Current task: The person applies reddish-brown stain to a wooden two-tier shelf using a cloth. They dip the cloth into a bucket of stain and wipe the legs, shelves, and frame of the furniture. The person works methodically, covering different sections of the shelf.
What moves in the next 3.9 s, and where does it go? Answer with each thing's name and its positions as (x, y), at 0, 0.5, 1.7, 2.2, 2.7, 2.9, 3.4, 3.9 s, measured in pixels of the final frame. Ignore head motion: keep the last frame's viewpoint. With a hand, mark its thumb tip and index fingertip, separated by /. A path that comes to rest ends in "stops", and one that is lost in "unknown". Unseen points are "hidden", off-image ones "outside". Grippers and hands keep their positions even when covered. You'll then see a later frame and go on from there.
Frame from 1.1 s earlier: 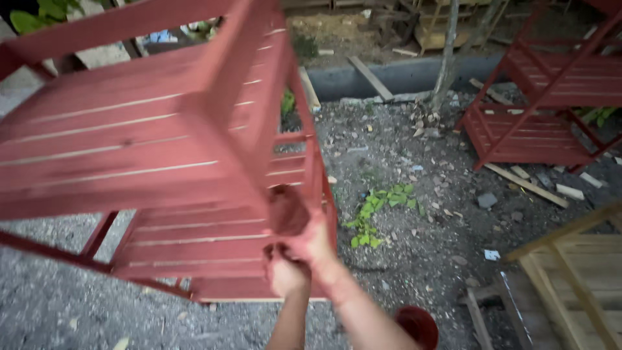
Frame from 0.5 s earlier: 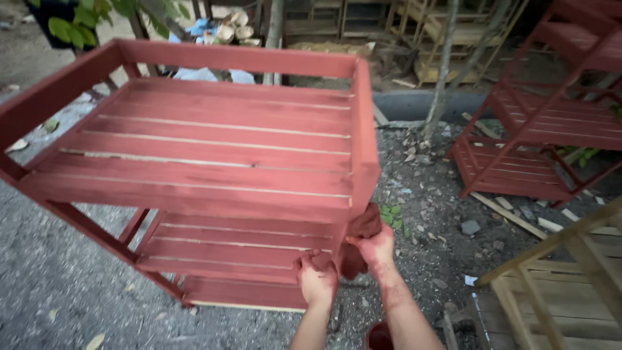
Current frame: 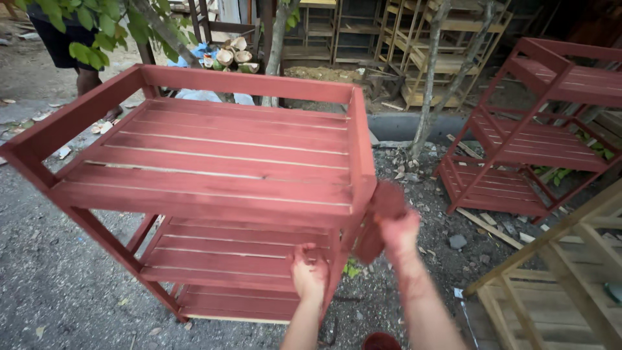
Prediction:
stain-soaked reddish-brown cloth: (382, 214) (339, 225) (253, 320) (283, 322) (301, 323) (310, 325) (320, 323) (322, 323)
left hand: (322, 256)/(313, 246) (307, 293)/(298, 273) (236, 294)/(238, 301) (250, 293)/(262, 293) (282, 294)/(285, 291) (292, 292)/(289, 291) (312, 315)/(309, 314) (313, 316)/(310, 314)
right hand: (376, 215)/(383, 202) (330, 234)/(350, 209) (269, 313)/(272, 302) (334, 340)/(328, 340) (318, 345)/(325, 344) (337, 340)/(336, 336) (327, 309)/(336, 296) (325, 313)/(339, 298)

